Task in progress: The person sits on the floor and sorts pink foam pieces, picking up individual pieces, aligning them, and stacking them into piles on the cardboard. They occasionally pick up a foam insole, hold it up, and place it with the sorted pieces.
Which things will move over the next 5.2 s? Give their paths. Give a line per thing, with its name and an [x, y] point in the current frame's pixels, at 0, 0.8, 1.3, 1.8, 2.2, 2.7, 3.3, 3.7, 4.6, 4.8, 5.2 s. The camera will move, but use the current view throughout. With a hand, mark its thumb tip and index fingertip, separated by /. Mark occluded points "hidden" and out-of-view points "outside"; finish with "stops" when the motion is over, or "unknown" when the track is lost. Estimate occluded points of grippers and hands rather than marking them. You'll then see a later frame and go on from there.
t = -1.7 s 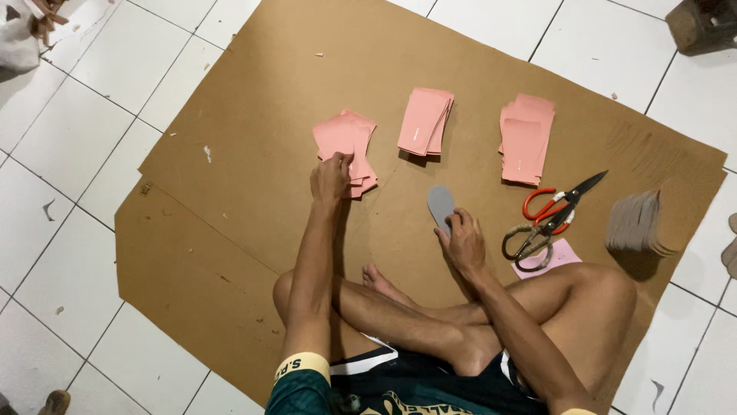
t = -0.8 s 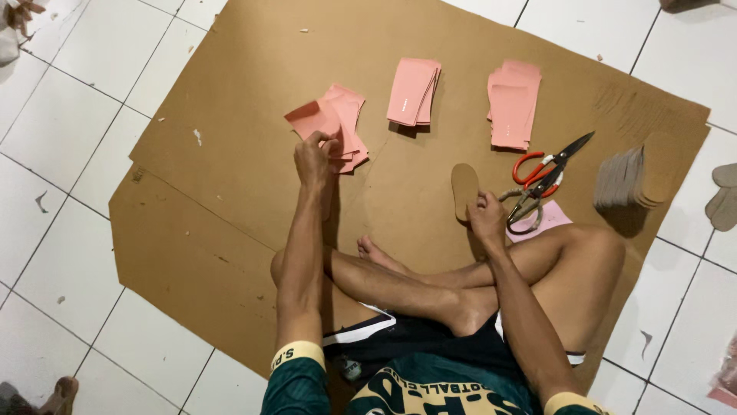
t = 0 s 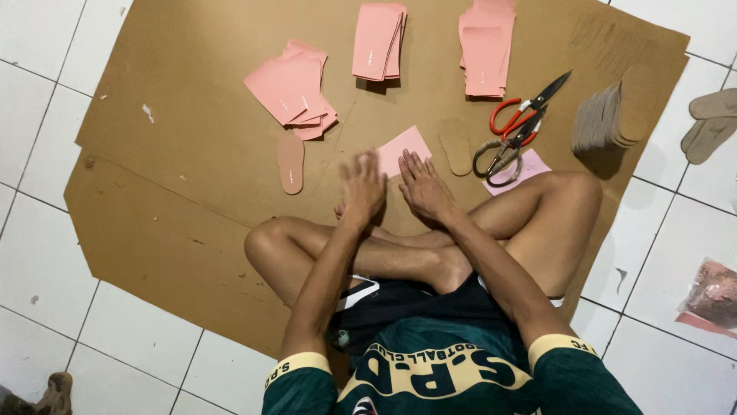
gray and brown foam insole: [456, 148] [456, 148] [456, 148] [456, 148] [461, 137] [430, 158] [430, 179] [433, 179] [431, 187] [435, 190] [434, 196]
left hand: [383, 174]/[364, 151] [366, 182]/[336, 161] [376, 197]/[359, 169] [381, 196]/[366, 168] [399, 183]/[385, 161] [411, 189]/[411, 192] [407, 194]/[406, 194] [409, 207]/[401, 196] [429, 204]/[421, 185] [431, 218]/[423, 185] [424, 212]/[424, 202]
right hand: [400, 187]/[401, 158] [392, 195]/[400, 156] [395, 196]/[397, 161] [396, 194]/[399, 160] [457, 137]/[472, 128] [454, 160]/[455, 153] [449, 167]/[446, 163] [460, 170]/[449, 161] [454, 185]/[448, 175] [460, 185]/[455, 175] [473, 163]/[466, 158]

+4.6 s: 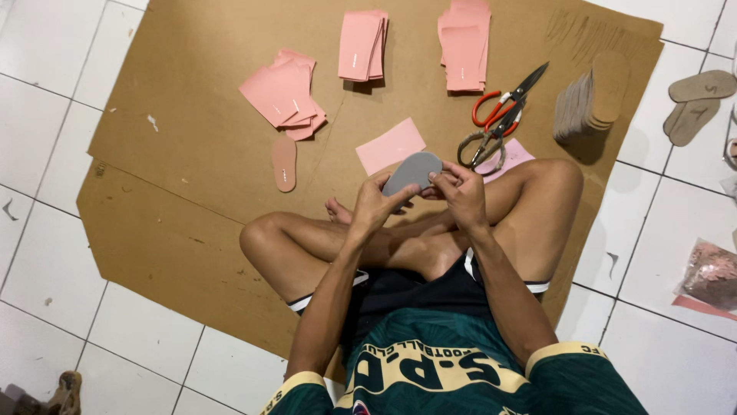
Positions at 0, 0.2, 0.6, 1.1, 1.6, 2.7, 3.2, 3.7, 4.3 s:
gray and brown foam insole: [411, 174] [414, 175] [413, 181] [444, 140] [408, 143] [391, 145] stops
left hand: [412, 191]/[405, 175] [412, 203]/[405, 173] [406, 198]/[407, 190] [377, 192]/[366, 167] [371, 169]/[359, 144] [374, 196]/[367, 169] stops
right hand: [435, 172]/[430, 164] [440, 172]/[436, 164] [452, 150]/[447, 147] [452, 144]/[458, 133] [415, 138]/[422, 131] [401, 145]/[414, 134] [400, 147]/[413, 137] [400, 147]/[413, 136] [413, 134]/[418, 135]

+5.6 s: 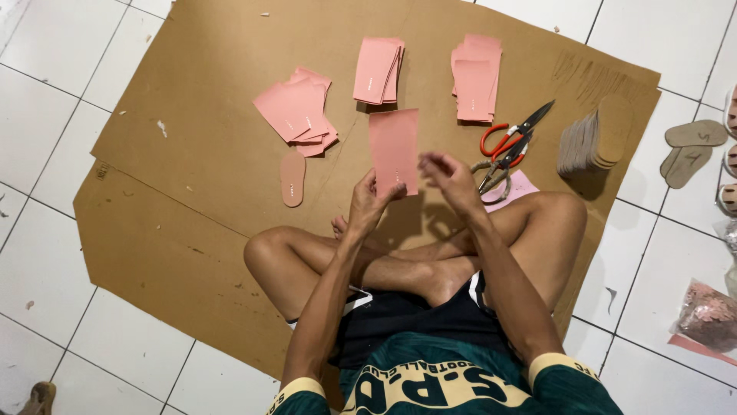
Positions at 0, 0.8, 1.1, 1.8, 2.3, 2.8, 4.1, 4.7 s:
gray and brown foam insole: hidden [374, 102] [398, 127] [414, 145] [410, 146] [406, 173] [442, 115] [447, 110]
pink foam sheet: [395, 151] [375, 98] [396, 120] [412, 142] [407, 142] [405, 165] [440, 108] [448, 100]
left hand: [400, 184]/[398, 174] [379, 126]/[372, 110] [347, 150]/[310, 118] [416, 167]/[410, 143] [396, 157]/[394, 137] [401, 162]/[393, 141] [376, 164]/[384, 148] [402, 186]/[414, 166]
right hand: [426, 164]/[424, 158] [463, 111]/[448, 100] [452, 118]/[449, 109] [449, 89]/[444, 85] [438, 116]/[434, 114] [437, 138]/[433, 135] [464, 105]/[497, 42] [486, 54]/[491, 52]

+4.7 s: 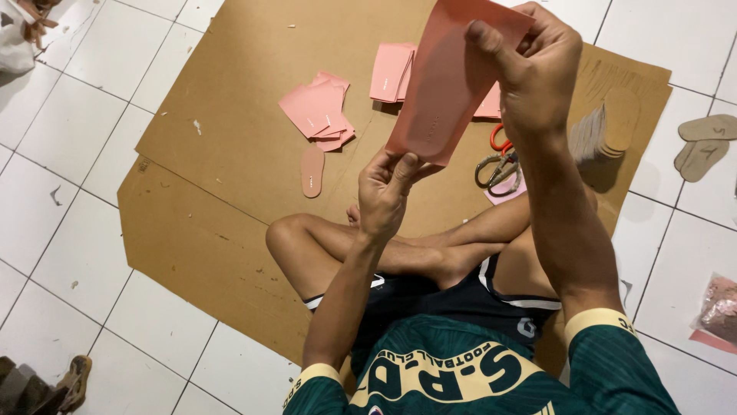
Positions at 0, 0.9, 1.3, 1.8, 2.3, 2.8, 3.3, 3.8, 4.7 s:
pink foam sheet: [451, 78] [417, 149] [419, 147] [420, 141] [416, 156] stops
left hand: [410, 157]/[421, 140] [412, 200]/[389, 177] [418, 205]/[412, 175] [429, 210]/[405, 178] [436, 198]/[414, 172] [411, 187]/[399, 161] [422, 201]/[419, 170] [432, 202]/[417, 173] [432, 216]/[414, 183]
right hand: [479, 28]/[486, 29] [459, 131]/[471, 128] [389, 199]/[397, 164] [392, 163]/[406, 131] [485, 94]/[465, 89] [413, 188]/[428, 157] [396, 205]/[403, 167] [412, 156]/[421, 130] [414, 128]/[423, 116]

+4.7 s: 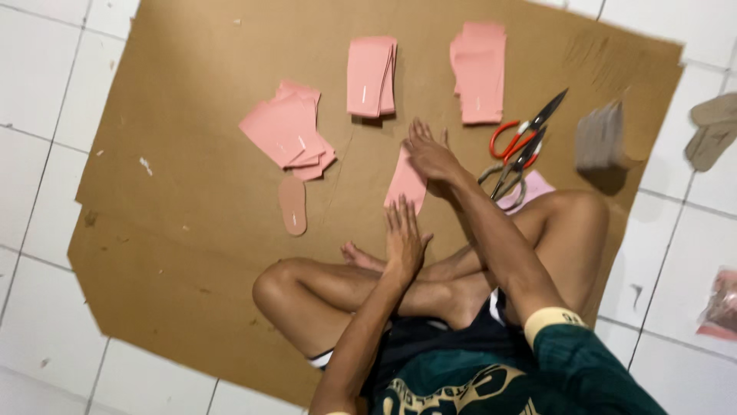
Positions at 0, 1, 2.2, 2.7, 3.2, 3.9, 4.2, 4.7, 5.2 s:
gray and brown foam insole: hidden [491, 178] outside hidden hidden hidden hidden outside outside
pink foam sheet: [409, 179] [489, 174] outside outside outside outside outside outside outside
left hand: [431, 235]/[409, 200] [460, 217]/[461, 200] outside outside outside outside outside outside outside
right hand: [404, 145]/[411, 125] [512, 205]/[502, 193] outside outside outside outside outside outside outside

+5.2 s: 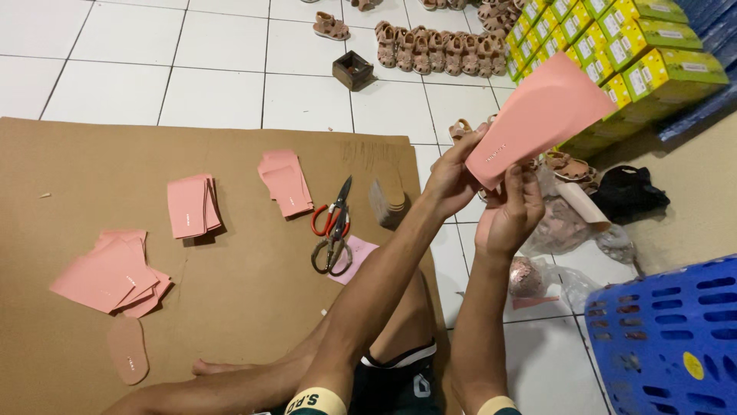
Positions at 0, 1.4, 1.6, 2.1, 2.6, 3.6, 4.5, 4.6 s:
gray and brown foam insole: [536, 121] [299, 205] hidden hidden hidden hidden [259, 240] [261, 242]
pink foam sheet: [539, 119] [296, 201] [252, 271] [268, 275] [266, 274] [260, 254] [257, 236] [259, 239]
left hand: [474, 132]/[493, 127] [290, 235]/[301, 232] [279, 309]/[276, 304] [277, 311]/[259, 292] [290, 328]/[275, 296] [277, 289]/[272, 286] [263, 292]/[255, 272] [258, 291]/[246, 270]
right hand: [518, 171]/[514, 165] [332, 208]/[327, 206] [299, 225]/[300, 217] [266, 312]/[273, 277] [260, 313]/[263, 275] [297, 266]/[296, 262] [296, 263]/[289, 257] [296, 264]/[289, 258]

